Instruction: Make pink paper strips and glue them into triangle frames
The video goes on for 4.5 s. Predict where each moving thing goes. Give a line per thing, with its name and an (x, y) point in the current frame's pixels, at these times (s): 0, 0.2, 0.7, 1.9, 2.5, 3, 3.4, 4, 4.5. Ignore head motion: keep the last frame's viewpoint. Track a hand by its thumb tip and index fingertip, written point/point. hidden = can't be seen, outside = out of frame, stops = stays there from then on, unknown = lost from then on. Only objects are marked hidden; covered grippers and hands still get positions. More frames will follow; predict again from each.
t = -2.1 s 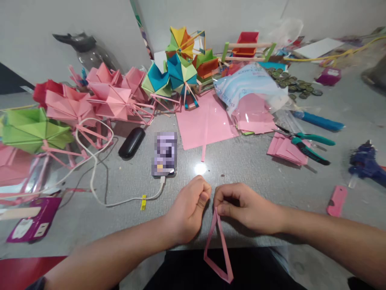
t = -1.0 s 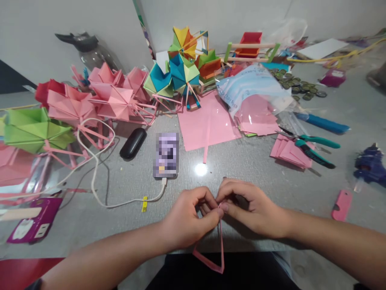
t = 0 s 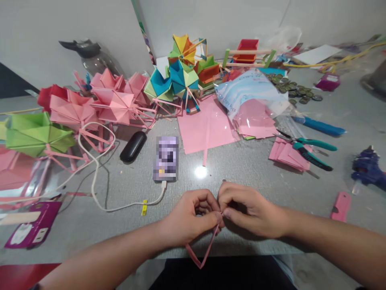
pink paper triangle frame: (203, 244) (204, 237) (203, 240) (205, 221) (216, 187) (210, 189) (214, 189) (217, 186) (207, 182)
left hand: (230, 218)/(216, 216) (228, 209)/(213, 208) (231, 212)/(215, 212) (219, 205)/(215, 206) (194, 186)/(203, 184) (185, 184)/(191, 187) (191, 183)/(188, 189) (195, 178)/(194, 189) (188, 168)/(189, 182)
right hand: (223, 209)/(224, 217) (223, 192)/(220, 196) (221, 207)/(221, 216) (224, 191)/(227, 201) (245, 164)/(245, 174) (248, 180)/(247, 182) (252, 180)/(247, 182) (250, 166)/(245, 175) (240, 180)/(236, 184)

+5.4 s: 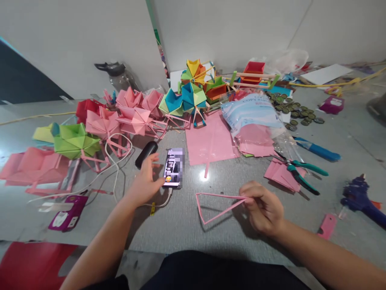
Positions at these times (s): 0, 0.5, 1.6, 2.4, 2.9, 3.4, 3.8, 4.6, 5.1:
pink paper triangle frame: (216, 205) (215, 201) (213, 202) (211, 185) (210, 184) (209, 183) (213, 181) (210, 192) (197, 149)
left hand: (164, 177)/(160, 156) (170, 184)/(168, 158) (213, 203)/(216, 196) (200, 184)/(201, 189) (202, 188)/(199, 183) (201, 182)/(198, 192) (204, 185)/(202, 188) (204, 192)/(199, 200) (198, 176)/(199, 171)
right hand: (247, 198)/(242, 202) (245, 196)/(240, 199) (239, 190)/(235, 194) (237, 181)/(232, 181) (236, 181)/(232, 183) (236, 187)/(233, 189) (242, 185)/(239, 186) (240, 225)/(231, 210) (215, 203)/(214, 206)

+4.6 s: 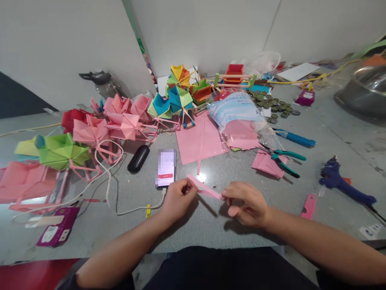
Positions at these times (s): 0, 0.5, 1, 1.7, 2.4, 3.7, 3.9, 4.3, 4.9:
pink paper triangle frame: (203, 188) (188, 147) stops
long pink paper strip: (201, 146) (201, 146) (198, 141) (207, 152) (344, 157) outside outside (321, 197) (227, 166)
left hand: (197, 187)/(193, 195) (189, 172)/(190, 168) (192, 179)/(192, 176) (193, 180)/(194, 177) (251, 233)/(230, 186) (260, 242)/(239, 202) outside/(323, 287) (239, 202)/(237, 178) (197, 167)/(192, 169)
right hand: (229, 210)/(219, 198) (208, 197)/(207, 200) (202, 166)/(199, 163) (207, 158)/(202, 159) (370, 168)/(346, 163) unknown

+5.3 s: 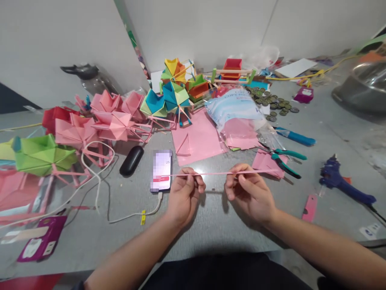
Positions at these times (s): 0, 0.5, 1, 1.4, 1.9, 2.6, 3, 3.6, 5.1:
long pink paper strip: (218, 173) (219, 180) (217, 183) (214, 190) (218, 191) (211, 186) (208, 191) stops
left hand: (196, 174)/(193, 176) (198, 177)/(196, 182) (200, 183)/(200, 188) (199, 182)/(203, 193) (213, 185)/(211, 194) (201, 177)/(204, 177) (201, 177)/(202, 175) (200, 176)/(201, 175) (200, 181)/(198, 189)
right hand: (238, 177)/(234, 175) (231, 182)/(228, 182) (233, 181)/(228, 184) (233, 182)/(229, 187) (234, 181)/(230, 186) (218, 193)/(215, 193) (217, 199)/(211, 200) (214, 199)/(210, 201) (213, 195)/(211, 200)

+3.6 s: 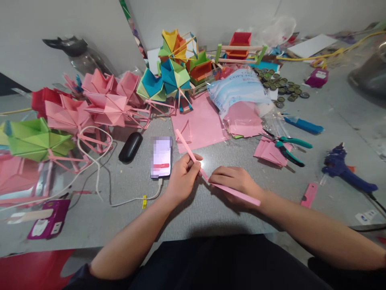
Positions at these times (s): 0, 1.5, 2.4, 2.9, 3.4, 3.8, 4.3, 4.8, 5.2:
left hand: (200, 163)/(201, 162) (200, 169)/(198, 176) (200, 170)/(198, 179) (199, 171)/(198, 178) (198, 169)/(198, 177) (198, 168)/(198, 177) (200, 169)/(198, 177) (201, 169)/(199, 175) (200, 171)/(199, 173)
right hand: (215, 185)/(210, 187) (212, 182)/(210, 186) (211, 181)/(211, 187) (206, 183)/(210, 187) stops

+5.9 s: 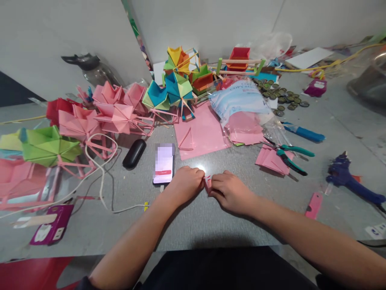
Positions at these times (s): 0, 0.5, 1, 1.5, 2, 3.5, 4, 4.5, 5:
long pink paper strip: (207, 184) (207, 186) (208, 185) (207, 184) (208, 187) (215, 181) (211, 179) (211, 179) (207, 179)
left hand: (202, 180)/(199, 183) (201, 180)/(199, 184) (204, 181)/(200, 184) (205, 179)/(201, 185) (204, 182)/(199, 185) (211, 176)/(203, 177) (209, 174)/(201, 176) (206, 172)/(202, 167) (204, 173)/(201, 164)
right hand: (208, 192)/(210, 196) (208, 192)/(208, 196) (208, 192)/(210, 194) (207, 192)/(207, 194) (210, 191)/(209, 197) (219, 184)/(220, 189) (219, 180)/(219, 185) (218, 184)/(218, 187) (213, 189)/(210, 193)

